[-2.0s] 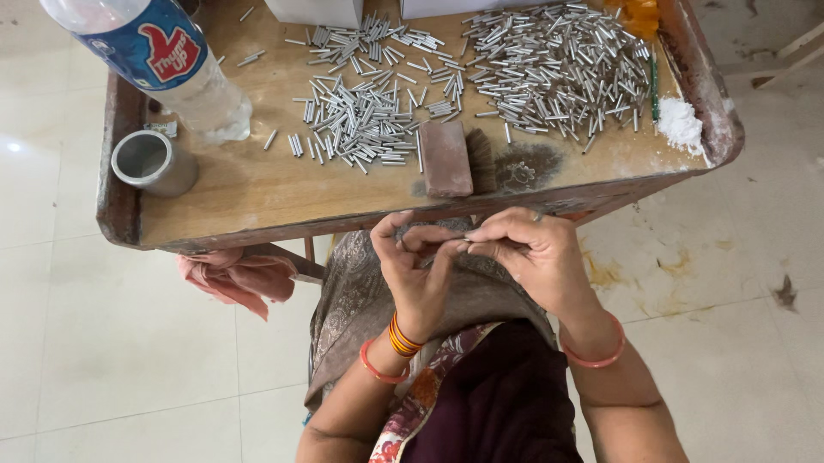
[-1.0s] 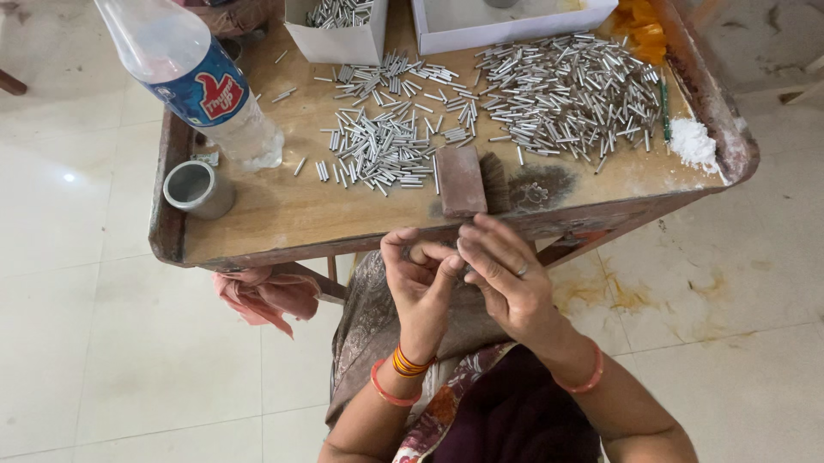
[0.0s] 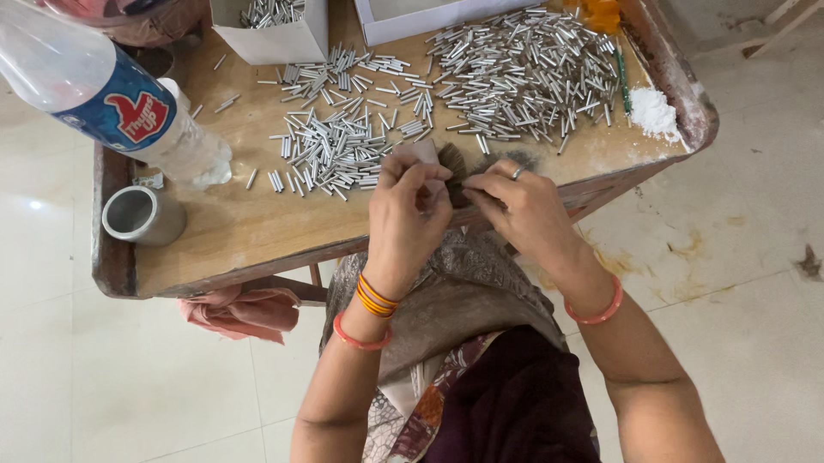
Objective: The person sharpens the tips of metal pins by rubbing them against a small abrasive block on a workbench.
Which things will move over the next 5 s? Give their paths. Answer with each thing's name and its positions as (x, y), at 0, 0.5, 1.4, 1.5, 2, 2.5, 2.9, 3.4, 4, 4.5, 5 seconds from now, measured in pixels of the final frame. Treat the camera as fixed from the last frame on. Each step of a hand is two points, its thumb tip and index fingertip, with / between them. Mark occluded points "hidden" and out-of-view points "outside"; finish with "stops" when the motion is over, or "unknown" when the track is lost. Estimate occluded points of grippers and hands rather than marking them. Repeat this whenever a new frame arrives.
small silver metal pin: hidden hidden hidden hidden hidden hidden (432, 225) (457, 254) (441, 257) (437, 265) hidden
left hand: (439, 197)/(441, 172) (457, 193)/(451, 181) (443, 242)/(427, 216) (464, 250)/(438, 205) (447, 249)/(430, 214) (375, 181)/(369, 176) (427, 232)/(424, 221) (451, 259)/(404, 234) (434, 259)/(393, 247) (434, 266)/(385, 245) (452, 229)/(418, 181)
right hand: (471, 193)/(470, 179) (467, 201)/(467, 182) (488, 222)/(492, 212) (484, 241)/(487, 230) (461, 263)/(460, 246) (502, 175)/(501, 174) (485, 226)/(483, 222) (471, 252)/(469, 247) (452, 264)/(450, 250) (450, 266)/(444, 256) (489, 180)/(496, 142)

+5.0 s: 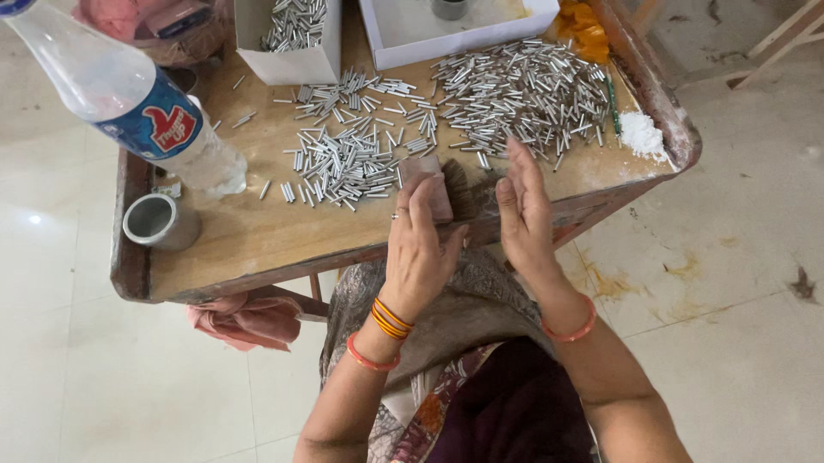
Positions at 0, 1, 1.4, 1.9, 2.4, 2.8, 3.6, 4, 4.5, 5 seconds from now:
small silver metal pin: hidden hidden hidden hidden hidden hidden (466, 251) (461, 249) (447, 255) (454, 261)
left hand: (457, 230)/(429, 182) (465, 206)/(459, 195) (471, 213)/(458, 181) (440, 240)/(435, 223) (458, 245)/(440, 217) (411, 224)/(409, 214) (459, 257)/(425, 232) (451, 253)/(411, 236) (439, 255)/(400, 238) (443, 264)/(401, 239)
right hand: (493, 185)/(500, 151) (471, 215)/(473, 199) (513, 198)/(518, 189) (494, 220)/(496, 212) (463, 266)/(471, 240) (501, 207)/(494, 208) (481, 245)/(480, 242) (469, 248)/(473, 241) (455, 263)/(452, 250) (464, 277)/(458, 254)

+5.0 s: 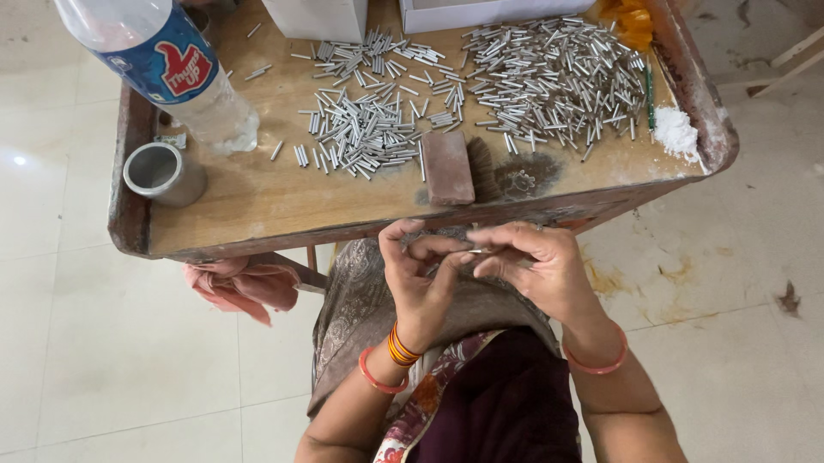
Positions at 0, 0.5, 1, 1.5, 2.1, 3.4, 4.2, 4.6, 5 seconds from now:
small silver metal pin: (474, 251) (464, 250) (523, 163) hidden hidden hidden hidden hidden hidden
left hand: (461, 252)/(420, 224) (457, 251)/(417, 225) (479, 227)/(463, 190) (494, 199)/(488, 145) (481, 198)/(485, 174) (498, 241)/(468, 194) (411, 181)/(407, 165) (404, 155)/(393, 149) (417, 159)/(415, 164)
right hand: (484, 268)/(481, 243) (472, 260)/(475, 225) (528, 187)/(555, 147) (558, 177)/(543, 137) (500, 199)/(496, 181) (507, 243)/(511, 229) (529, 181)/(527, 179) (524, 175)/(524, 173) (522, 205)/(519, 201)

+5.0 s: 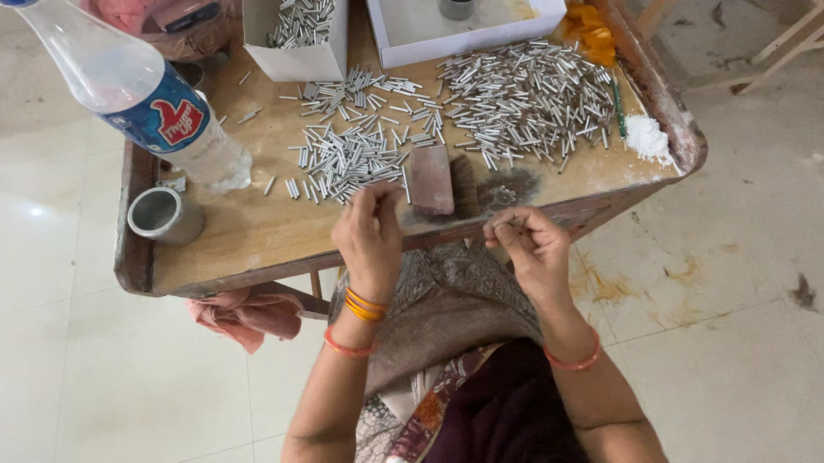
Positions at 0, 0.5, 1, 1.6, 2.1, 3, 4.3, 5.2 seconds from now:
small silver metal pin: hidden (468, 254) (463, 256) (446, 257) (452, 262) (461, 251) (443, 259) (443, 267)
left hand: (397, 190)/(395, 194) (461, 260)/(424, 232) (452, 257)/(415, 247) (440, 260)/(401, 244) (444, 267)/(437, 250) (462, 257)/(460, 268) (434, 261)/(434, 252) (441, 262)/(418, 251)
right hand: (497, 224)/(495, 221) (485, 252)/(485, 248) (474, 256)/(477, 245) (458, 266)/(455, 253) (469, 273)/(464, 227) (472, 261)/(475, 259) (481, 245)/(481, 242) (435, 296)/(443, 251)

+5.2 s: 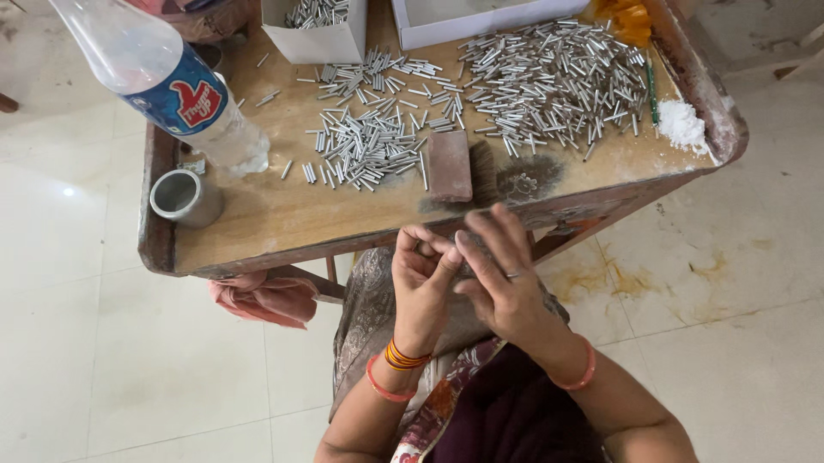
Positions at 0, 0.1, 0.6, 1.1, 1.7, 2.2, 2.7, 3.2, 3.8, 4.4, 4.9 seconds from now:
left hand: (457, 249)/(433, 238) (449, 248)/(429, 236) (483, 224)/(456, 139) (476, 220)/(427, 120) (461, 206)/(401, 129) (452, 208)/(394, 140) (448, 206)/(386, 144) (448, 203)/(389, 144) (367, 239)/(349, 219) (395, 203)/(390, 184) (471, 185)/(463, 114)
right hand: (450, 283)/(459, 238) (472, 273)/(470, 237) (545, 149)/(566, 117) (691, 297)/(712, 284) (659, 375)/(674, 371) (660, 405)/(676, 407) (644, 400)/(661, 406) (618, 384)/(636, 395) (513, 272)/(519, 265) (476, 156)/(462, 129) (484, 186)/(474, 142)

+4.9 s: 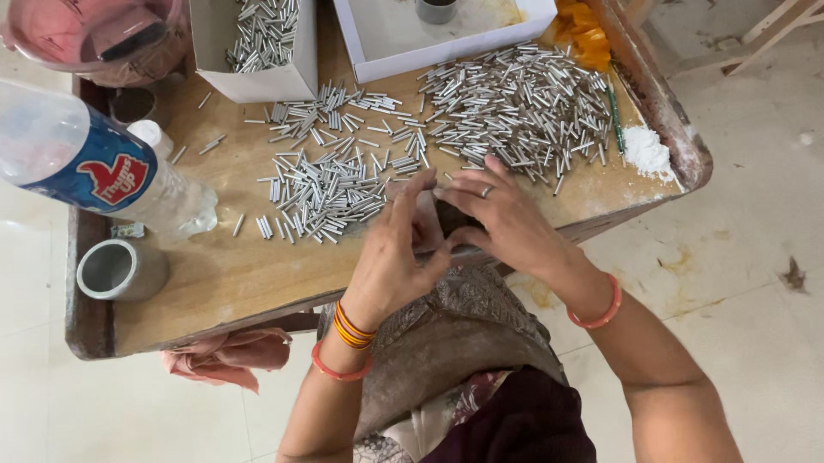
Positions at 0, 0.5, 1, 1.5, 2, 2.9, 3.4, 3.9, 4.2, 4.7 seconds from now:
reddish-brown abrasive block: (422, 219) (409, 197) (412, 194) (410, 213) stops
left hand: (443, 247)/(427, 171) (462, 244)/(451, 145) (469, 233)/(457, 145) (425, 215)/(431, 193) (442, 220)/(441, 197) (433, 284)/(419, 266) (469, 291)/(439, 250) (456, 303)/(442, 273) (371, 227)/(364, 221) (447, 291)/(444, 280)
right hand: (457, 236)/(443, 192) (502, 174)/(484, 138) (499, 175)/(479, 131) (461, 217)/(459, 202) (455, 222)/(454, 206) (490, 254)/(491, 239) (481, 308)/(483, 298) (467, 305)/(467, 301) (495, 230)/(492, 227) (484, 280)/(480, 276)

